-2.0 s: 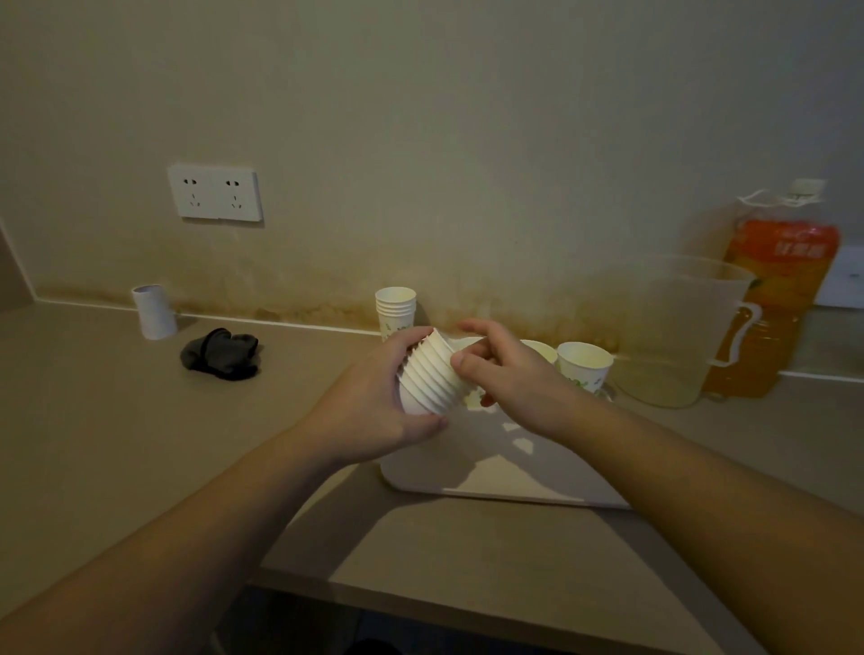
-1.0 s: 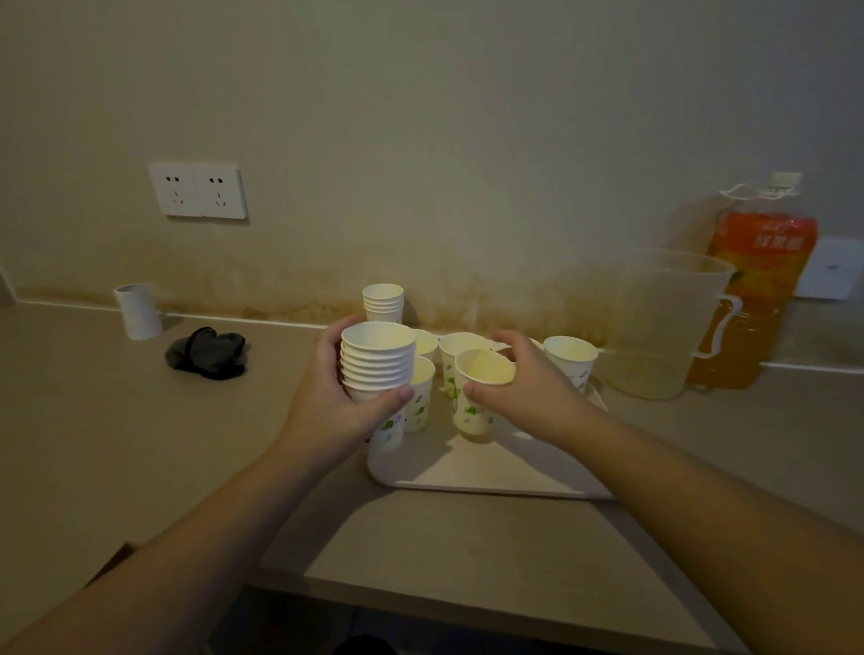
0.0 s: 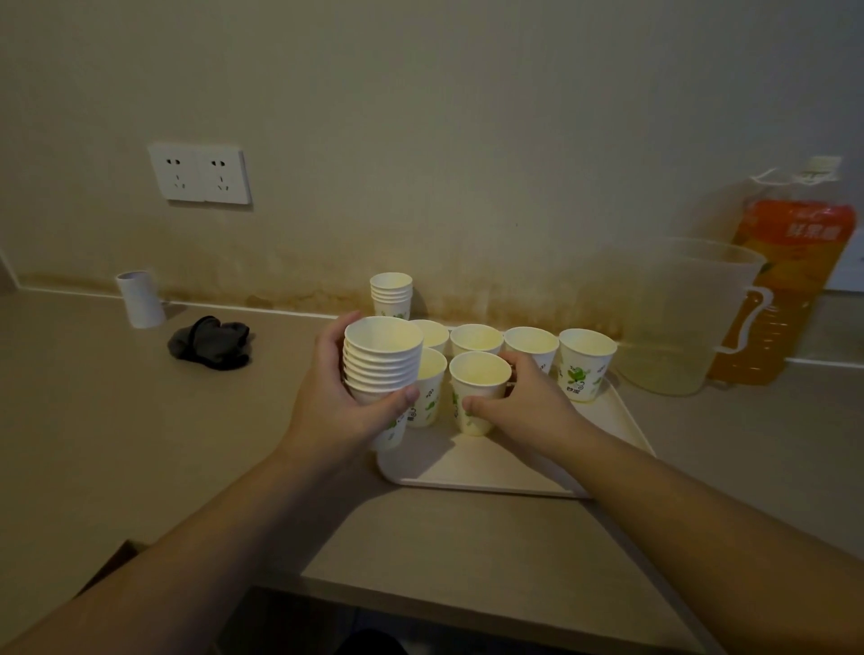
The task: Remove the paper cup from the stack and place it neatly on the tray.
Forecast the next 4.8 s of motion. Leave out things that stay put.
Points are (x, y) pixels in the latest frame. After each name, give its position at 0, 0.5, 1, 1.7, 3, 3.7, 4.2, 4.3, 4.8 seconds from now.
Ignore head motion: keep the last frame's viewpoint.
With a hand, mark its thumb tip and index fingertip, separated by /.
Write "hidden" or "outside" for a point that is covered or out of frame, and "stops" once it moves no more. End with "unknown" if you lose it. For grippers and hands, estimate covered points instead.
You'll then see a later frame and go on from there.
stack of leaf-print paper cups: (383, 378) (384, 377) (386, 374) (393, 371) (466, 370) (438, 365) stops
leaf-print paper cup: (478, 392) (477, 390) (477, 391) (477, 389) (495, 397) stops
leaf-print paper cup: hidden hidden hidden hidden (591, 338) (547, 399) (542, 395) stops
left hand: (421, 396)/(362, 315) (420, 395)/(363, 310) (421, 392)/(365, 307) (432, 390)/(380, 305) (512, 394)/(458, 300) (475, 372)/(415, 297) (476, 374)/(421, 299) (475, 374)/(422, 299) (479, 375)/(425, 305)
right hand: (467, 399)/(494, 350) (464, 398)/(492, 349) (462, 397)/(491, 348) (470, 397)/(512, 334) (587, 324)/(613, 289) (525, 410)/(552, 358) stops

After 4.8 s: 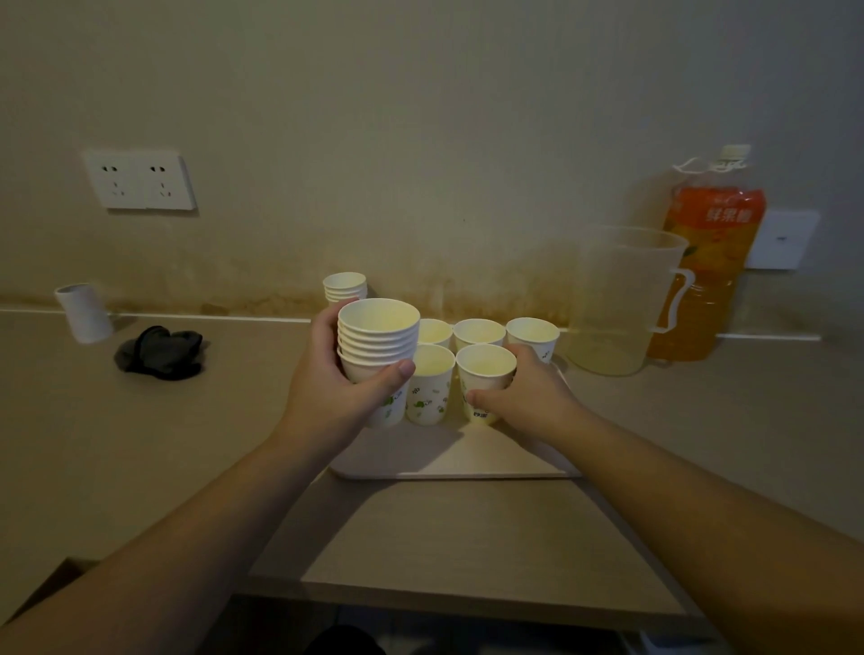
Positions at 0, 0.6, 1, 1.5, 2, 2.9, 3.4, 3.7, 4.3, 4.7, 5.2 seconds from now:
stack of leaf-print paper cups: (379, 359) (396, 356) (453, 357) (469, 357) (461, 353) (457, 352) (458, 354) (455, 355) (452, 357) (448, 353) (374, 367)
leaf-print paper cup: hidden hidden (482, 344) (510, 328) (589, 327) (549, 383) (545, 381) stops
left hand: (412, 366)/(361, 302) (435, 365)/(387, 298) (491, 389)/(467, 309) (500, 398)/(488, 314) (502, 352)/(455, 285) (500, 355)/(437, 289) (503, 358)/(439, 292) (497, 358)/(436, 292) (492, 361)/(431, 295) (489, 358)/(434, 292) (415, 402)/(395, 326)
right hand: (469, 392)/(496, 346) (466, 401)/(511, 317) (493, 331)/(496, 298) (521, 313)/(515, 287) (578, 298)/(601, 274) (527, 390)/(559, 348) (524, 388)/(557, 346) (523, 386)/(556, 346) (522, 388)/(556, 339) (537, 360)/(558, 299) (383, 346)/(390, 321)

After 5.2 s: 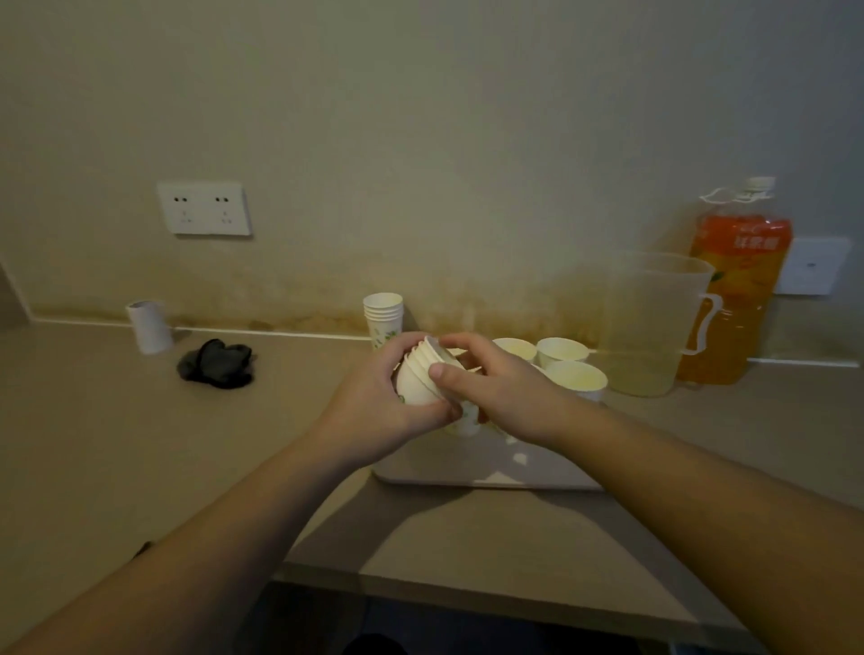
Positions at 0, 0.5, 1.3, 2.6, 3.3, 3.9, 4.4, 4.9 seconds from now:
stack of leaf-print paper cups: (421, 378) (384, 395) (335, 425) (319, 413) (337, 373) (391, 365) (398, 373) (364, 362)
leaf-print paper cup: (444, 365) (409, 369) (422, 408) (400, 435) stops
leaf-print paper cup: hidden hidden hidden hidden hidden (410, 356) (433, 342) (476, 373)
left hand: (459, 411)/(440, 342) (417, 432)/(401, 354) (370, 429)/(329, 368) (353, 413)/(301, 363) (372, 395)/(338, 329) (431, 402)/(412, 322) (438, 402)/(418, 327) (403, 365)/(355, 308)
right hand: (431, 359)/(433, 338) (411, 342)/(412, 328) (396, 400)/(432, 342) (375, 449)/(419, 396) (385, 381)/(431, 333) (406, 345)/(405, 312) (426, 328)/(444, 300) (455, 369)/(490, 307)

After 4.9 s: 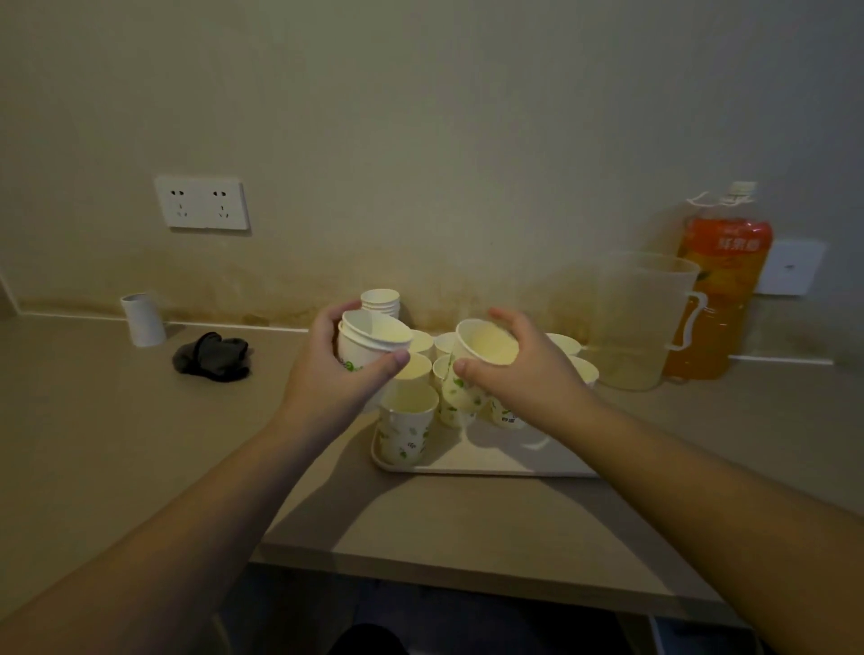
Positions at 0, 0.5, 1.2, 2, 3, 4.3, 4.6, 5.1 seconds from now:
stack of leaf-print paper cups: (369, 351) (351, 351) (355, 348) (446, 354) (428, 325) (501, 328) (562, 330) (593, 400)
leaf-print paper cup: (478, 362) (470, 422) (465, 422) (472, 434) stops
leaf-print paper cup: hidden hidden hidden (470, 348) (547, 408) (535, 428) stops
left hand: (407, 354)/(360, 299) (384, 346)/(328, 294) (388, 348)/(338, 296) (487, 387)/(464, 309) (468, 340)/(426, 277) (530, 355)/(490, 291) (576, 375)/(536, 301) (565, 426)/(539, 416)
right hand: (456, 359)/(490, 300) (446, 425)/(486, 366) (441, 432)/(479, 369) (464, 346)/(474, 319) (524, 396)/(551, 339) (509, 350)/(541, 295) (554, 330)/(595, 277) (582, 395)/(614, 349)

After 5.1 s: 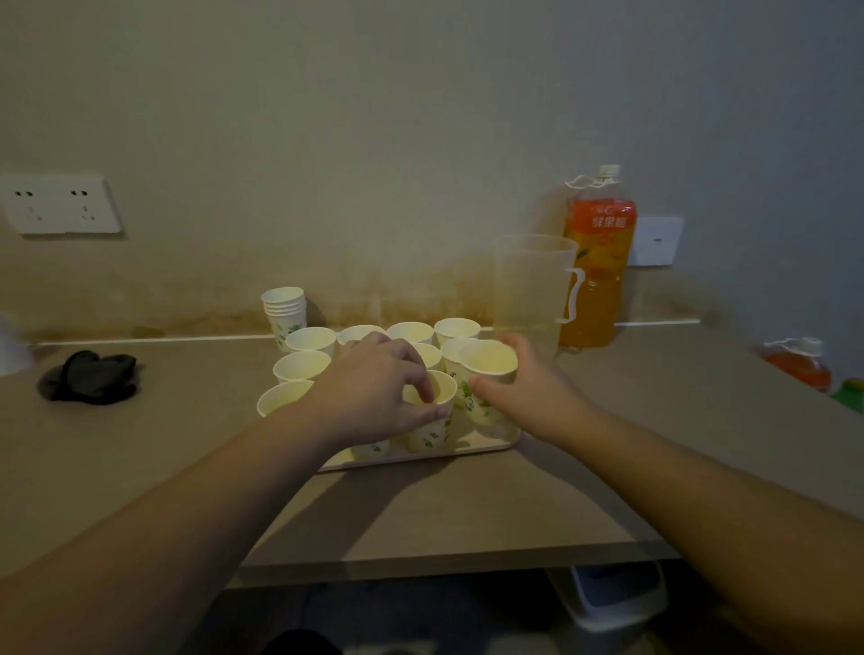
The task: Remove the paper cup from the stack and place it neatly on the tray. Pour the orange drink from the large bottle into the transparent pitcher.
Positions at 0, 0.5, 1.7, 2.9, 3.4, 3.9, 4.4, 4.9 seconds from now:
stack of leaf-print paper cups: (487, 378) (479, 401) (487, 403) stops
leaf-print paper cup: (429, 412) (426, 410) (427, 429) stops
transparent plastic pitcher: (532, 297) (532, 297) (532, 297) (661, 318) (676, 320) (690, 326) (736, 352) (732, 351)
large orange drink bottle: (595, 263) (595, 263) (595, 263) (599, 261) (592, 266) (588, 275) (601, 300) (603, 307)
white bottle cap: (609, 170) (609, 170) (609, 170) (619, 166) (615, 169) (609, 170) (632, 173) (635, 173)
left hand: (452, 406)/(432, 399) (441, 403)/(423, 400) (516, 313)/(501, 277) (614, 214)/(572, 205) (632, 245)/(582, 226) (628, 247)/(581, 228) (642, 277)/(597, 242) (628, 306)/(599, 245)
right hand: (468, 374)/(499, 328) (465, 400)/(487, 351) (569, 287)/(584, 277) (722, 294)/(719, 310) (741, 298)/(738, 314) (762, 311)/(768, 318) (828, 314)/(818, 341) (729, 168)/(718, 177)

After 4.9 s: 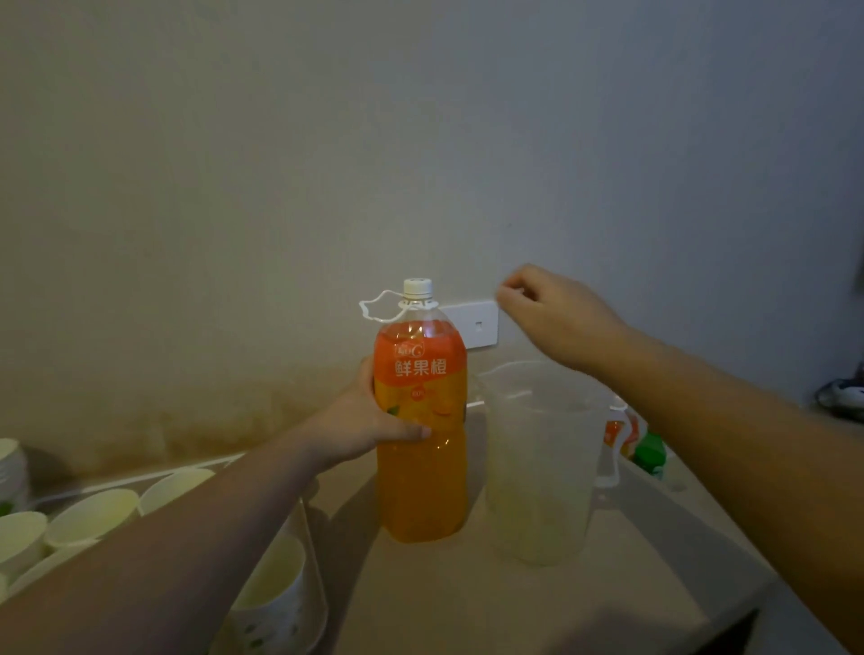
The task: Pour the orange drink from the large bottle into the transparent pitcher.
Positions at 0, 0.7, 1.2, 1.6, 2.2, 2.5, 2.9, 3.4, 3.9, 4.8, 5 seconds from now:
white bottle cap: (417, 288) (421, 277) (415, 276) (414, 275) (416, 274) (419, 274) (416, 275) (439, 370) (475, 593) stops
left hand: (437, 427)/(406, 353) (441, 422)/(408, 353) (443, 423)/(409, 351) (442, 423)/(411, 352) (440, 424)/(408, 350) (441, 423)/(409, 351) (442, 424)/(409, 352) (440, 438)/(409, 358) (439, 448)/(401, 364) (443, 441)/(414, 378) (444, 440)/(414, 375)
right hand: (498, 285)/(495, 290) (392, 281)/(405, 287) (395, 285)/(402, 290) (394, 287)/(404, 290) (394, 282)/(402, 284) (393, 281)/(408, 282) (402, 290)/(396, 294) (422, 370)/(425, 353) (464, 606)/(466, 582) (607, 399)/(605, 406) (612, 390)/(603, 440)

